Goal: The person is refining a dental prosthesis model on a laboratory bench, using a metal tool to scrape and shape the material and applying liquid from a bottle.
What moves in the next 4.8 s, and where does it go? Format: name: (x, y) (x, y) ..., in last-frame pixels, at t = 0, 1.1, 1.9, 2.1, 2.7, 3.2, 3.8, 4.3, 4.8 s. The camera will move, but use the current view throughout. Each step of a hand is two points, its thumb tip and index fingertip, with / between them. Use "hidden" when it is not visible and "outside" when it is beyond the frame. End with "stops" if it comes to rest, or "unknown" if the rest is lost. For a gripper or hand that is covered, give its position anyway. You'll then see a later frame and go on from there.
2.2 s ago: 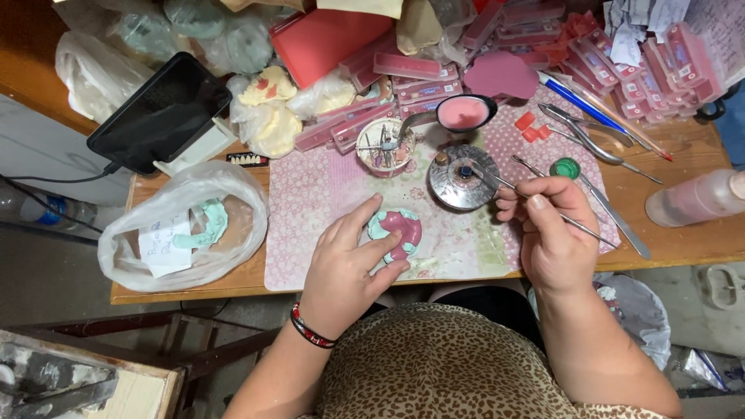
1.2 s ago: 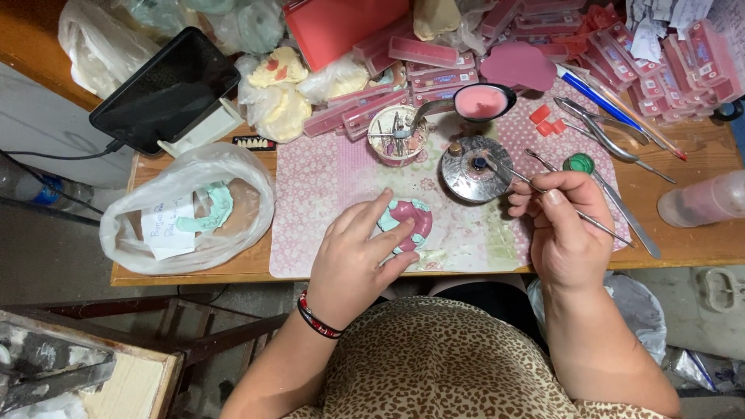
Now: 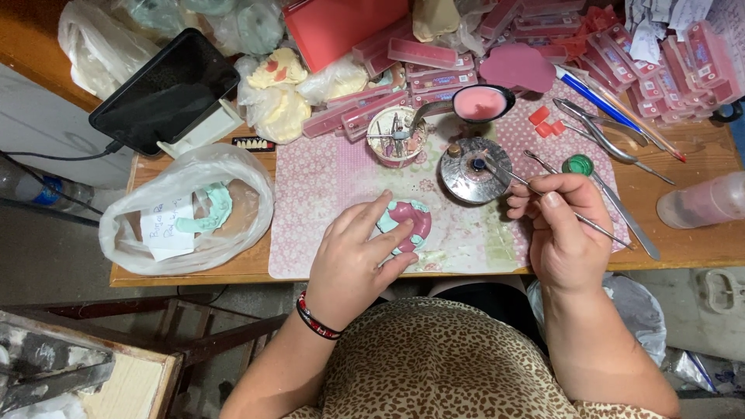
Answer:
thin metal wax carving tool: (556, 203) (498, 264) (491, 253) (556, 219) (480, 298) (474, 285) (555, 209) (542, 231) (497, 256)
left hand: (416, 252)/(411, 225) (416, 251)/(412, 222) (413, 252)/(411, 222) (411, 262)/(410, 226) (411, 258)/(412, 228) (410, 260)/(410, 231) (400, 261)/(402, 236) (410, 257)/(410, 235) (408, 258)/(412, 238)
right hand: (546, 195)/(540, 186) (468, 248)/(457, 246) (473, 249)/(463, 252) (529, 200)/(515, 185) (453, 282)/(441, 282) (455, 275)/(449, 280) (530, 191)/(516, 178) (508, 215)/(495, 202) (474, 250)/(463, 251)

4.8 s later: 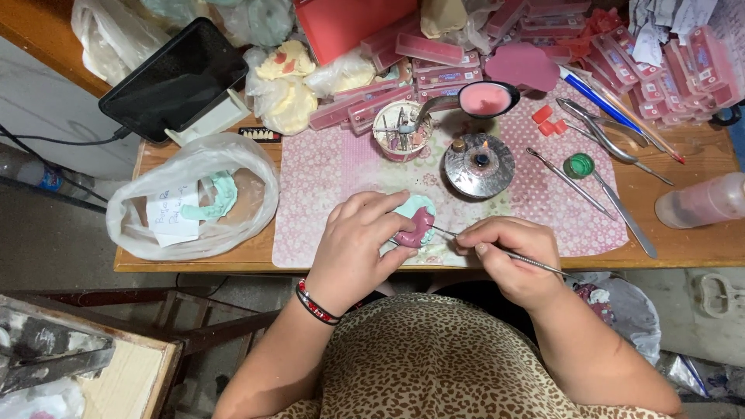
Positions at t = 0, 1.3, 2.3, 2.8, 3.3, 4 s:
green dental cast with pink baseplate: (412, 221) (428, 245) (431, 255) (389, 272) (127, 263) (110, 231)
thin metal wax carving tool: (498, 250) (485, 244) (614, 163) hidden hidden hidden
left hand: (410, 250)/(414, 231) (429, 256)/(428, 257) (423, 283)/(406, 246) (397, 256)/(365, 231) (205, 229)/(165, 212) (161, 203)/(128, 195)
right hand: (476, 244)/(465, 245) (432, 243)/(462, 243) (637, 148)/(610, 133) (607, 138)/(598, 133) (535, 214)/(532, 222) (229, 204)/(216, 198)

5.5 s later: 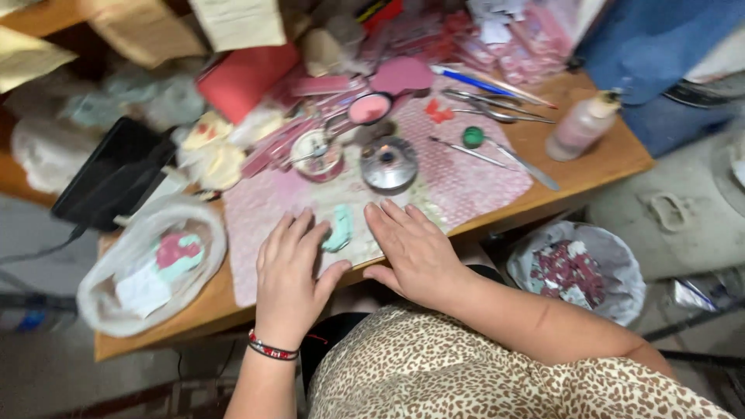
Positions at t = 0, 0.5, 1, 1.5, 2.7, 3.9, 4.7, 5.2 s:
horseshoe-shaped green dental cast: (339, 230) (300, 243) (155, 320) (322, 240) (370, 217) stops
pink baseplate sheet: (402, 76) (402, 76) (402, 76) (402, 76) (402, 76) (377, 238) (375, 154) (379, 153)
left hand: (346, 261)/(324, 224) (308, 265)/(291, 254) (184, 339)/(117, 340) (330, 260)/(309, 236) (306, 186)/(286, 103) (364, 218)/(358, 165) (290, 130)/(289, 136) (301, 138)/(301, 162)
right hand: (363, 274)/(369, 211) (500, 210)/(515, 194) (274, 315)/(284, 222) (352, 241)/(350, 239) (395, 118)/(391, 81) (388, 195)/(368, 187) (391, 137)/(401, 118) (394, 142)/(409, 123)

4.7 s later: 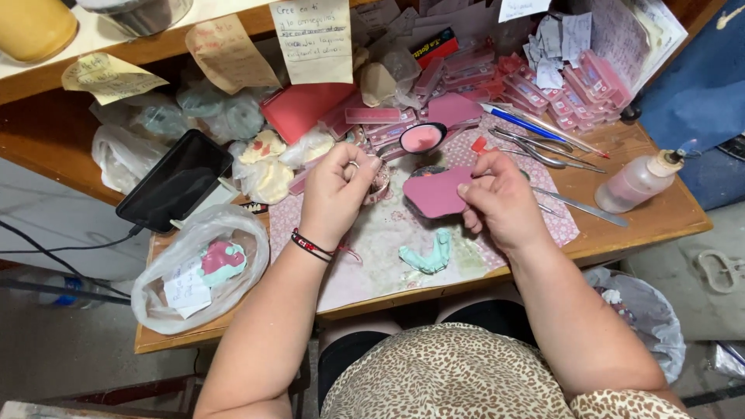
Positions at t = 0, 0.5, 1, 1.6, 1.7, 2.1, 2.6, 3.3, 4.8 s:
pink baseplate sheet: (440, 192) (441, 192) (457, 178) (421, 206) (417, 202) (432, 188) (436, 194) (438, 185) (461, 178)
left hand: (376, 161)/(373, 165) (383, 168)/(376, 190) (393, 184)/(384, 210) (397, 197)/(394, 214) (394, 193)/(391, 211) (400, 195)/(403, 191) (402, 191)/(382, 189) (399, 185)/(376, 205) (404, 192)/(406, 178)
right hand: (465, 184)/(480, 168) (467, 189)/(486, 175) (475, 181)/(495, 171) (467, 189)/(484, 180) (469, 187)/(487, 180) (491, 176)/(488, 177) (461, 199)/(479, 188) (462, 195)/(481, 187) (479, 181)/(496, 171)

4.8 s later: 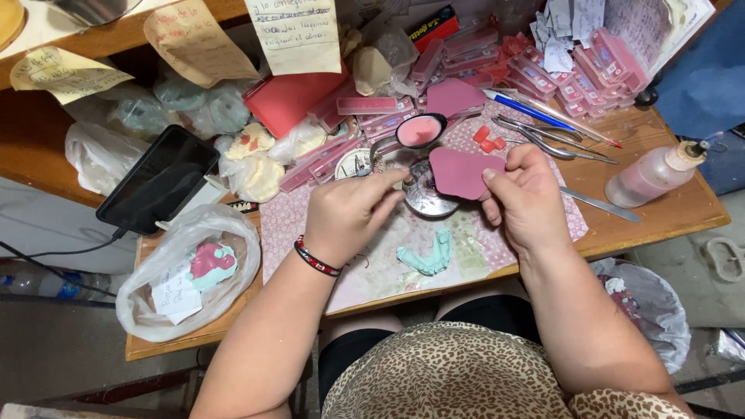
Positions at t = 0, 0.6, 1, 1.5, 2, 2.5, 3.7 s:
pink baseplate sheet: (464, 172) (460, 174) (448, 185) (409, 193) (429, 184) (456, 169) (411, 183)
left hand: (403, 192)/(405, 177) (387, 184)/(379, 179) (394, 184)/(383, 201) (384, 181)/(384, 200) (391, 192)/(395, 189) (402, 200)/(373, 199) (388, 184)/(382, 204)
right hand: (484, 177)/(502, 166) (479, 178)/(499, 170) (471, 184)/(492, 176) (469, 186)/(488, 179) (479, 182)/(482, 184) (485, 178)/(506, 172) (477, 175)/(500, 180)

